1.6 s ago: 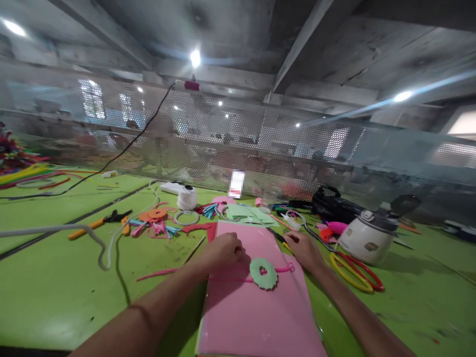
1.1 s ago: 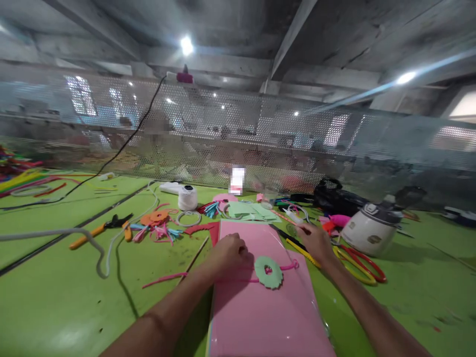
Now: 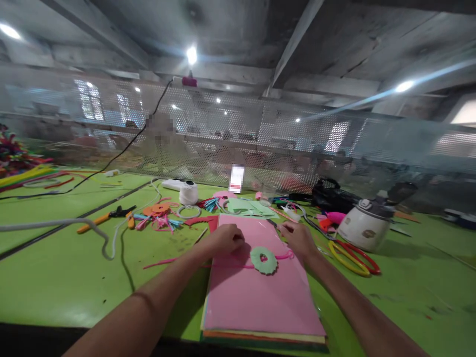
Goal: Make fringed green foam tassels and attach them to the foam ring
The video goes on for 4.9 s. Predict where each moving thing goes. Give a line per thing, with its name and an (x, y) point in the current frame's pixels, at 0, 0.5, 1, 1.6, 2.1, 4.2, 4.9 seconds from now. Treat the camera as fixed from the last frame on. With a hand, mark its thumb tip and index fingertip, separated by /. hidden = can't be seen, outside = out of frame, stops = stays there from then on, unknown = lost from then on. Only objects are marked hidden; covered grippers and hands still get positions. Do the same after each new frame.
right hand: (280, 226)/(279, 235) (291, 219)/(289, 228) (306, 210)/(305, 209) (297, 214)/(298, 211) (295, 212)/(293, 219) (249, 208)/(249, 202) (243, 198)/(244, 193)

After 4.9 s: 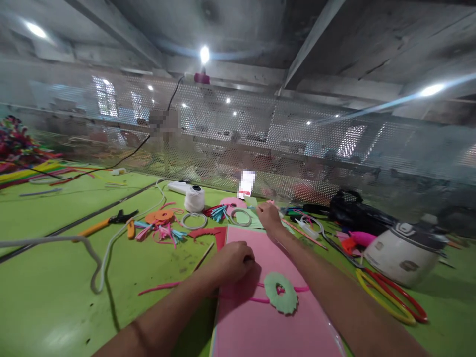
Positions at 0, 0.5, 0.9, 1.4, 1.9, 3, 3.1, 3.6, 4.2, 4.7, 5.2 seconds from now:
light green foam sheet: (255, 215) (263, 187) (258, 231) (262, 230) (269, 236) (266, 248) (267, 248) (269, 246) (269, 247) (267, 246) (269, 242)
left hand: (249, 262)/(255, 263) (250, 241)/(251, 243) (247, 224)/(254, 230) (244, 232)/(240, 233) (248, 236)/(249, 235) (262, 240)/(270, 239) (264, 240)/(273, 243) (270, 246)/(281, 245) (269, 246)/(281, 247) (266, 244)/(277, 245) (269, 246)/(272, 250)
right hand: (253, 208)/(254, 203) (275, 180)/(268, 185) (251, 258)/(243, 259) (305, 220)/(302, 211) (297, 233)/(299, 234) (283, 239)/(280, 251) (281, 241)/(279, 252) (279, 239)/(279, 247) (278, 242)/(280, 249) (277, 245)/(274, 247) (275, 249)/(274, 243)

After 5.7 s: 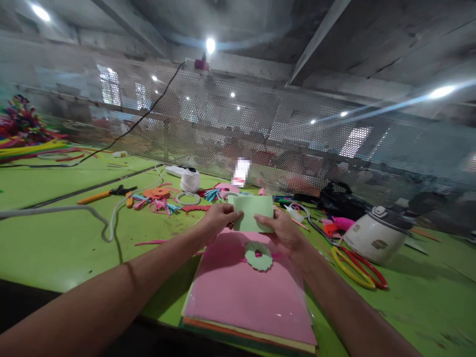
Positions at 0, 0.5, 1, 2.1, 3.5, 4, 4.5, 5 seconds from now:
left hand: (246, 212)/(241, 219) (247, 216)/(239, 223) (248, 215)/(238, 225) (248, 216)/(240, 225) (246, 219)/(240, 225) stops
right hand: (254, 216)/(253, 209) (255, 215)/(256, 208) (255, 216)/(257, 210) (254, 216)/(256, 212) (258, 218)/(253, 211) (258, 218)/(252, 211) (258, 219)/(249, 211) (264, 217)/(257, 208)

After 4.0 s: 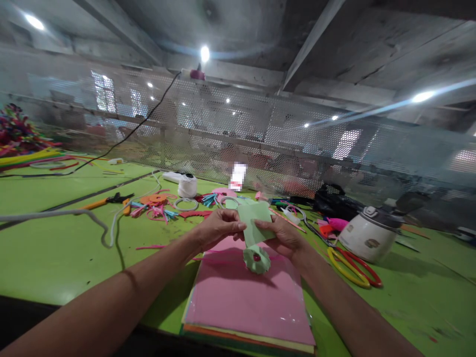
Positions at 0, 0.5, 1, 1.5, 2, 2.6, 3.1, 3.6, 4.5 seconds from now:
light green foam sheet: (256, 222) (256, 222) (255, 222) (253, 219) (250, 219) (242, 219) (243, 219) (246, 226) (240, 219)
left hand: (244, 227)/(240, 230) (246, 227)/(241, 230) (244, 227)/(240, 229) (243, 226)/(242, 226) (239, 224)/(236, 223) (246, 220)/(244, 215) (248, 221)/(244, 219) (250, 227)/(246, 223) (245, 219)/(241, 215)
right hand: (255, 222)/(249, 216) (255, 223)/(247, 215) (261, 220)/(254, 212) (263, 215)/(262, 214) (263, 212)/(264, 219) (254, 213)/(258, 227) (258, 210)/(257, 219) (260, 209)/(259, 218) (251, 214)/(261, 235)

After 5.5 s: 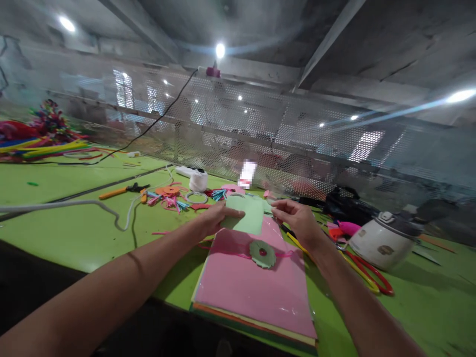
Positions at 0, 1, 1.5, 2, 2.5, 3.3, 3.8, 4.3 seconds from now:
light green foam sheet: (245, 215) (252, 227) (256, 222) (258, 224) stops
left hand: (246, 215)/(244, 211) (260, 231)/(260, 234) (257, 217)/(267, 229) (259, 222)/(266, 228) (258, 218)/(266, 229) (261, 221)/(266, 229) (258, 219)/(265, 227) (261, 218)/(260, 231)
right hand: (271, 212)/(270, 208) (262, 226)/(256, 230) (264, 219)/(268, 230) (263, 221)/(274, 230) (263, 221)/(278, 229) (262, 221)/(267, 221) (263, 220)/(264, 209) (263, 221)/(259, 218)

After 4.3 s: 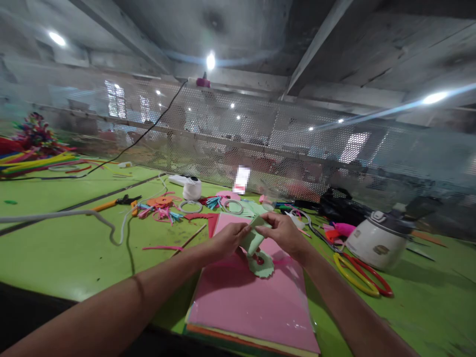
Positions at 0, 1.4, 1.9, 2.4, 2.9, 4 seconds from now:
light green foam sheet: (253, 235) (248, 221) (250, 224) (251, 224) (247, 219) (249, 229)
left hand: (256, 225)/(256, 238) (250, 216)/(257, 224) (251, 218)/(250, 229) (251, 220)/(244, 229) (246, 217)/(241, 224) (256, 227)/(257, 228)
right hand: (257, 228)/(254, 225) (257, 216)/(254, 224) (253, 222)/(261, 234) (251, 224)/(254, 232) (257, 216)/(257, 227) unknown

